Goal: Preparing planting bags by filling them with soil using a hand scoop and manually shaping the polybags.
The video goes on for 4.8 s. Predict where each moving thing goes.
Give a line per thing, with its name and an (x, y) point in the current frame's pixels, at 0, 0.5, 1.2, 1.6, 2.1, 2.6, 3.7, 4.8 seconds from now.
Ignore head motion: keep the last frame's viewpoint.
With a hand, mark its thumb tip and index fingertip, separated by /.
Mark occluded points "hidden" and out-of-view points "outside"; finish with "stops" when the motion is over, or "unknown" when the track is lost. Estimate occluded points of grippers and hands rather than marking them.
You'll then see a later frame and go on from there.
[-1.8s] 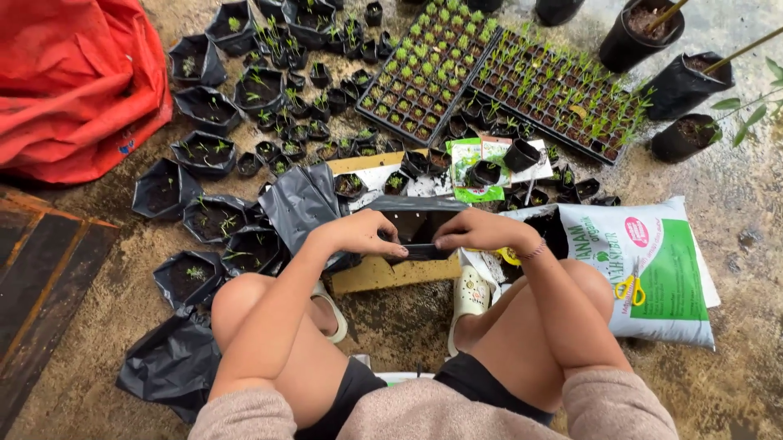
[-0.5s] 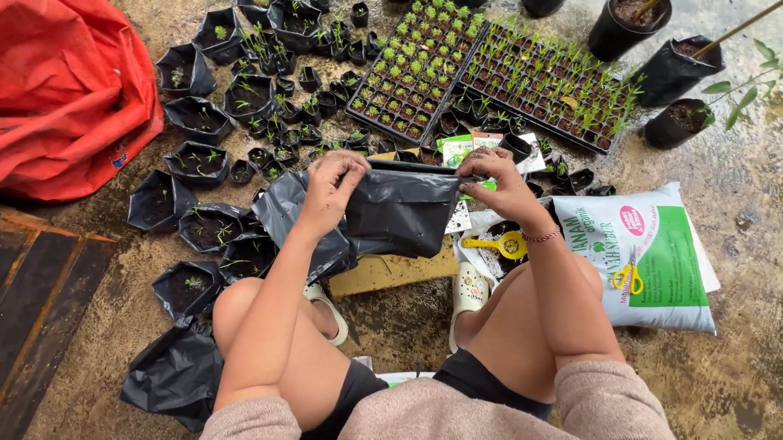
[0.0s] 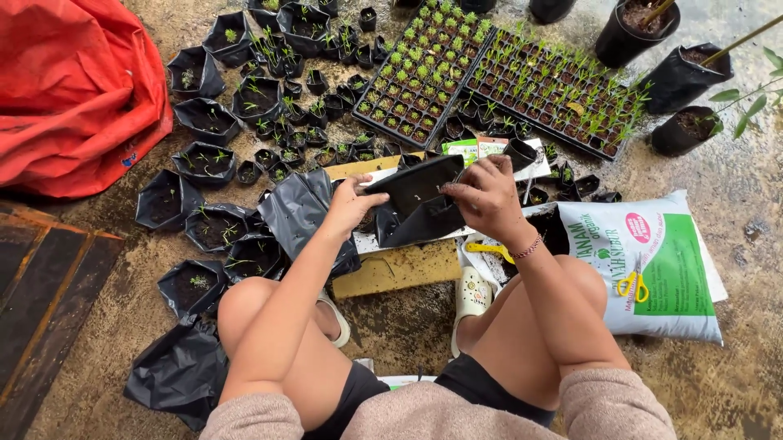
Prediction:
black plastic polybag: (414, 199) (408, 193) (410, 244) (410, 244) (406, 247) stops
left hand: (387, 196)/(369, 179) (363, 184)/(359, 179) (388, 203)/(392, 192) (389, 201)/(395, 188) (390, 200)/(394, 194) (393, 208)/(395, 198) (385, 208)/(388, 195) (386, 210)/(390, 203)
right hand: (456, 185)/(445, 191) (440, 198)/(445, 181) (422, 194)/(420, 195) (426, 197)/(426, 185) (422, 198)/(416, 197) (412, 203)/(405, 192) (414, 200)/(412, 199) (406, 208)/(405, 211)

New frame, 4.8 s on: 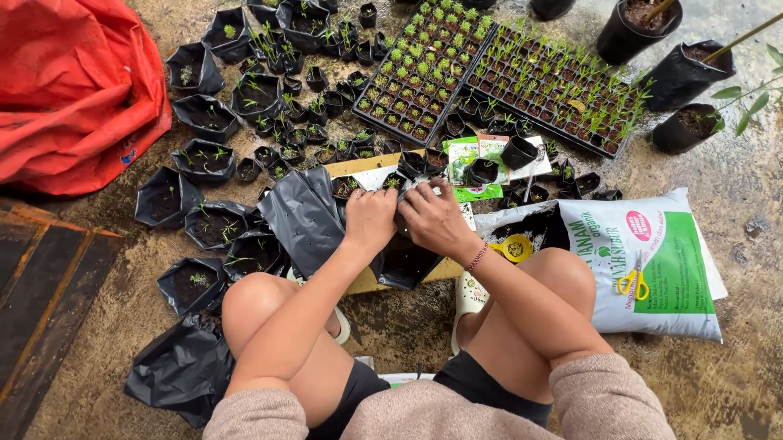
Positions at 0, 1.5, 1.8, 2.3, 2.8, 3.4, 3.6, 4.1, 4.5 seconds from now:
black plastic polybag: (405, 251) (406, 200) (410, 194) (416, 213) (426, 220) (419, 196) (417, 215) (408, 212) (406, 202)
left hand: (387, 209)/(391, 201) (357, 190)/(358, 180) (352, 189)/(359, 173) (377, 180)/(381, 175) (379, 170)/(384, 177) (385, 180)/(381, 168) (410, 195)/(401, 179) (380, 177)/(386, 175) (371, 168)/(376, 174)
right hand: (406, 207)/(406, 210) (451, 177)/(451, 165) (460, 174)/(458, 164) (443, 178)/(439, 165) (449, 170)/(444, 173) (449, 174)/(450, 169) (435, 184)/(434, 179) (437, 174)/(433, 175) (439, 172)/(452, 162)

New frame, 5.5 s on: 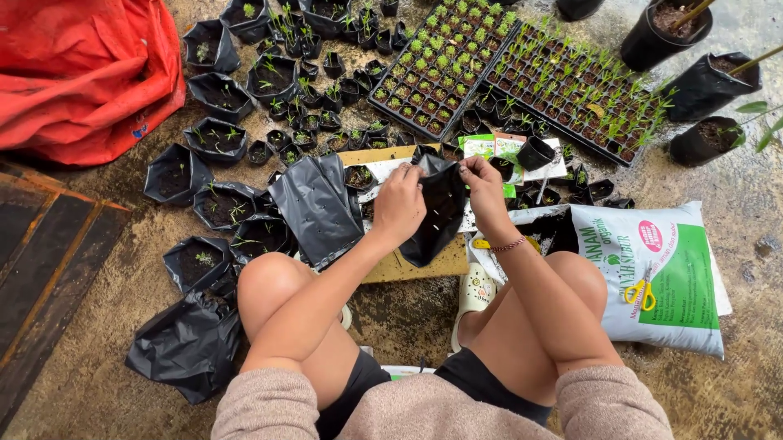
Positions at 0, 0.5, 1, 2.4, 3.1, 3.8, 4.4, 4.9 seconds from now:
black plastic polybag: (437, 208) (440, 218) (435, 196) (430, 199) (446, 203) (430, 195) (432, 165) (438, 154)
left hand: (417, 185)/(423, 176) (422, 162)/(424, 172) (418, 165)/(404, 169) (406, 168)/(402, 161) (427, 182)/(419, 178) (402, 163)/(400, 159) (384, 176)/(381, 154) (385, 181)/(384, 150)
right hand: (462, 169)/(457, 170) (463, 175)/(458, 171) (464, 163)/(467, 160) (452, 167)/(461, 167) (475, 164)/(469, 162) (447, 176)/(453, 163) (475, 170)/(477, 151) (489, 168)/(488, 156)

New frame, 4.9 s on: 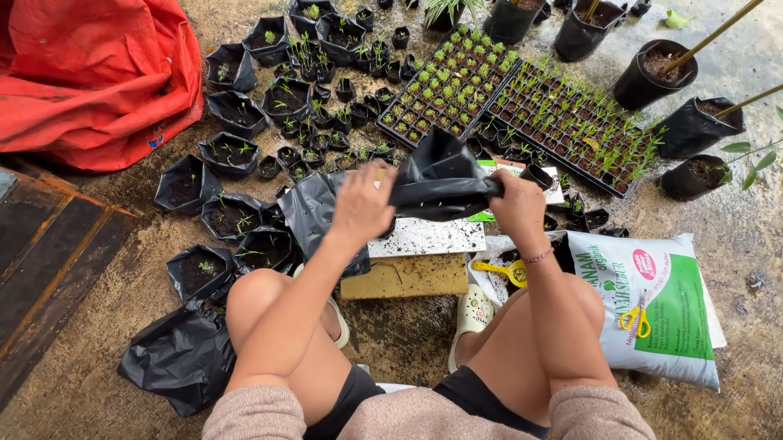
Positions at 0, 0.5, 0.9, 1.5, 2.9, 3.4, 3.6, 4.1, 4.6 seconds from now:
black plastic polybag: (443, 178) (430, 207) (418, 221) (429, 216) (417, 235) (423, 239) (426, 240) (435, 236) (443, 234)
left hand: (392, 201)/(393, 172) (431, 221)/(429, 202) (407, 195)/(409, 186) (407, 195)/(411, 183) (395, 252)/(410, 222) (398, 269)/(406, 241) (402, 270)/(395, 239) (416, 268)/(410, 233) (422, 252)/(435, 234)
right hand: (490, 193)/(489, 182) (458, 209)/(457, 198) (442, 218)/(449, 185) (462, 191)/(460, 184) (439, 228)/(439, 218) (431, 273)/(433, 253) (435, 267)/(451, 252) (453, 257)/(455, 247) (455, 243)/(448, 233)

